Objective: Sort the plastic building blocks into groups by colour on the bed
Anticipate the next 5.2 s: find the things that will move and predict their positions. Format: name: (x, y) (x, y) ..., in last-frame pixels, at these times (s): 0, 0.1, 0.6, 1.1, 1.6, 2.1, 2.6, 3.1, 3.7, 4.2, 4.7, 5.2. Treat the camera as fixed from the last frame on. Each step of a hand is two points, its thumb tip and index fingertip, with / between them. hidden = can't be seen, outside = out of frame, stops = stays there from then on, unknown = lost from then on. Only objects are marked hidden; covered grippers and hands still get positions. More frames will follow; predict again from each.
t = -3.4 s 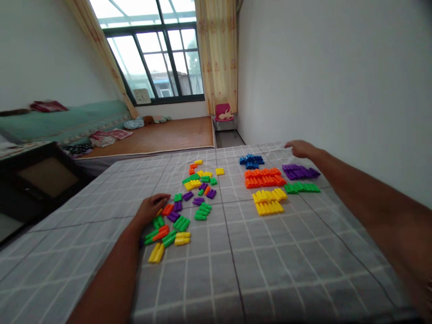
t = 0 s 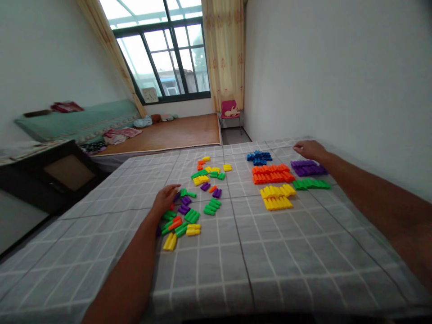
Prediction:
green building block: (215, 203) (215, 203) (217, 203) (224, 198) (314, 168) (321, 181) hidden hidden hidden hidden hidden hidden
orange building block: (175, 224) (175, 224) (175, 224) (175, 224) (175, 224) (175, 224) (175, 224) (175, 224) (175, 224) (204, 200) (203, 203) (200, 203)
left hand: (179, 189)/(181, 186) (188, 187)/(191, 183) (173, 195)/(178, 191) (173, 197)/(175, 193) (170, 195)/(173, 192) (170, 195)/(173, 193) (172, 197)/(176, 195) (176, 199)/(181, 196) (176, 199)/(182, 196) (177, 200)/(182, 197) (187, 202)/(193, 198) (190, 206)/(190, 198)
right hand: (289, 149)/(288, 152) (275, 156)/(274, 157) (212, 217)/(208, 204) (225, 206)/(217, 203) (312, 169)/(310, 167) (319, 176)/(319, 175) (328, 167)/(324, 170) (216, 183)/(211, 181) (184, 203)/(182, 200) (204, 202)/(199, 201) (205, 210)/(200, 204) (198, 211)/(195, 201)

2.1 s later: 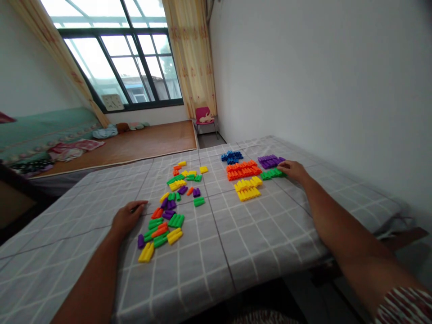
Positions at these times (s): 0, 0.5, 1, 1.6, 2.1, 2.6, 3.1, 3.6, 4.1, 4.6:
orange building block: (160, 230) (160, 230) (160, 230) (160, 230) (182, 203) (181, 206) (178, 207) (179, 197) (188, 201) (189, 198)
left hand: (144, 206)/(148, 204) (147, 208)/(152, 205) (151, 209)/(158, 205) (152, 209)/(158, 205) (153, 210)/(159, 206) (164, 209)/(170, 204) (167, 211)/(167, 204) (156, 204)/(157, 198) (160, 206)/(162, 201) (151, 206)/(151, 202)
right hand: (279, 167)/(279, 167) (283, 159)/(281, 162) (193, 186)/(189, 185) (160, 210)/(158, 208) (181, 206)/(177, 206) (184, 213)/(178, 208) (176, 215)/(173, 206) (182, 199)/(179, 196) (187, 207)/(182, 198) (188, 207)/(187, 198)

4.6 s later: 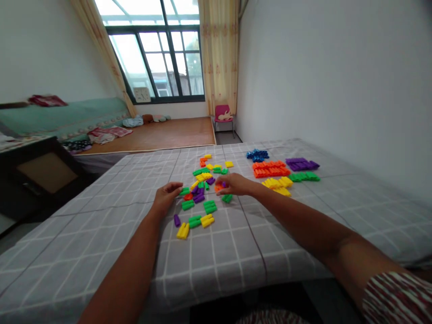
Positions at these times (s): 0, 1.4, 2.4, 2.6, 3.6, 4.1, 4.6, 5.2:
orange building block: (188, 196) (188, 196) (188, 196) (191, 195) (234, 189) (229, 184) (222, 178) (224, 179)
purple building block: hidden hidden hidden (199, 192) (234, 181) (236, 175) (238, 170) (307, 156)
left hand: (186, 189)/(183, 186) (181, 189)/(186, 186) (182, 193)/(189, 190) (182, 193)/(188, 190) (233, 187)/(235, 181) (232, 185)/(229, 176) (224, 179)/(225, 175) (225, 181)/(226, 177)
right hand: (218, 195)/(216, 187) (223, 172)/(221, 171) (194, 202)/(193, 196) (198, 193)/(200, 192) (236, 178)/(234, 177) (238, 175)/(237, 171) (237, 176)/(234, 166) (300, 160)/(300, 156)

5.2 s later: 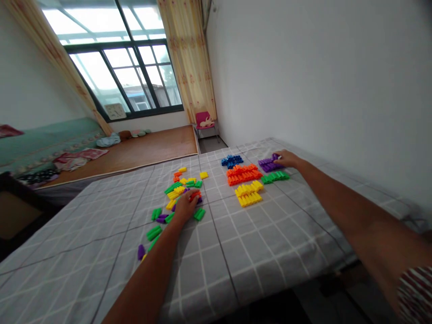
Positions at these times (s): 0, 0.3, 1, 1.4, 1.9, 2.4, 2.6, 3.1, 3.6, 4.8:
orange building block: (196, 194) (195, 194) (161, 190) (151, 207) (153, 213) (152, 212) (160, 198) (222, 180) (240, 169) hidden
yellow building block: (173, 250) (173, 250) (173, 250) (173, 241) (178, 235) (228, 196) (252, 185) hidden hidden hidden
left hand: (198, 196)/(200, 191) (199, 196)/(199, 191) (157, 196)/(158, 186) (145, 212)/(145, 203) (154, 221)/(154, 212) (154, 215)/(150, 211) (164, 202)/(160, 197) (223, 185)/(225, 178) (243, 172)/(246, 168) (228, 200)/(231, 197)
right hand: (270, 162)/(271, 158) (271, 165)/(268, 156) (196, 209)/(190, 209) (172, 250)/(165, 242) (180, 239)/(175, 237) (231, 199)/(224, 194) (255, 188)/(248, 181) (258, 181)/(256, 181) (267, 163)/(264, 164) (253, 189)/(248, 181)

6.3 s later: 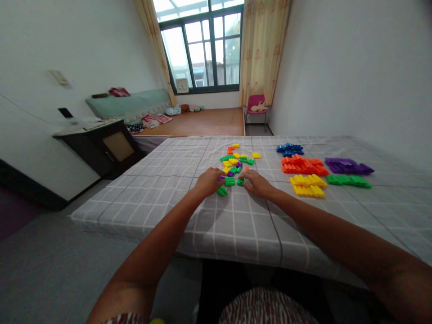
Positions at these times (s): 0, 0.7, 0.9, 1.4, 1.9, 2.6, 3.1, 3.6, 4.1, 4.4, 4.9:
green building block: (240, 182) (245, 175) (253, 170) (251, 172) (250, 172) (361, 170) (343, 186) stops
green building block: hidden hidden hidden hidden (230, 155) (322, 168) (337, 176) (340, 184) hidden hidden hidden
left hand: (225, 182)/(227, 178) (248, 183)/(249, 171) (249, 178)/(249, 166) (224, 160)/(225, 157) (233, 156)/(231, 152) (321, 174)/(328, 165) (335, 180)/(340, 173) (342, 190)/(348, 181) (301, 169)/(305, 164) (238, 161)/(239, 157) (229, 171)/(229, 167)
right hand: (246, 185)/(238, 181) (247, 181)/(246, 172) (252, 175)/(251, 168) (250, 178)/(250, 170) (251, 177)/(249, 166) (362, 177)/(358, 167) (353, 190)/(348, 182) (361, 182)/(359, 183) (354, 184)/(351, 185) (369, 179)/(363, 180) (255, 177)/(251, 176)

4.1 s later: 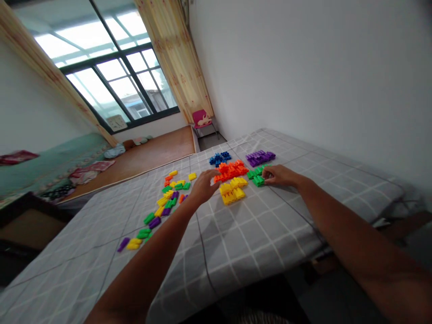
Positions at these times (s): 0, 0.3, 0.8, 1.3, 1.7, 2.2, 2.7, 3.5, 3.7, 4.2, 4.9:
green building block: hidden hidden (176, 194) (180, 190) (192, 196) (193, 195) (189, 200) (269, 177) (268, 178) hidden hidden
green building block: hidden hidden hidden (165, 193) (165, 193) (169, 191) (163, 196) (246, 178) (252, 178) (261, 174) hidden
left hand: (220, 183)/(222, 177) (166, 198)/(168, 192) (166, 211)/(167, 204) (154, 213)/(160, 210) (153, 212)/(157, 206) (165, 198)/(172, 189) (161, 202)/(164, 195) (247, 184)/(247, 175) (254, 183)/(254, 174) (262, 177)/(262, 169) (250, 187)/(249, 183)
right hand: (262, 178)/(263, 178) (266, 171)/(267, 171) (187, 208)/(184, 208) (183, 191)/(183, 187) (192, 194)/(192, 191) (193, 201)/(193, 193) (191, 206)/(189, 198) (270, 185)/(265, 177) (272, 183)/(265, 177) (275, 165)/(275, 166) (277, 156)/(278, 161)

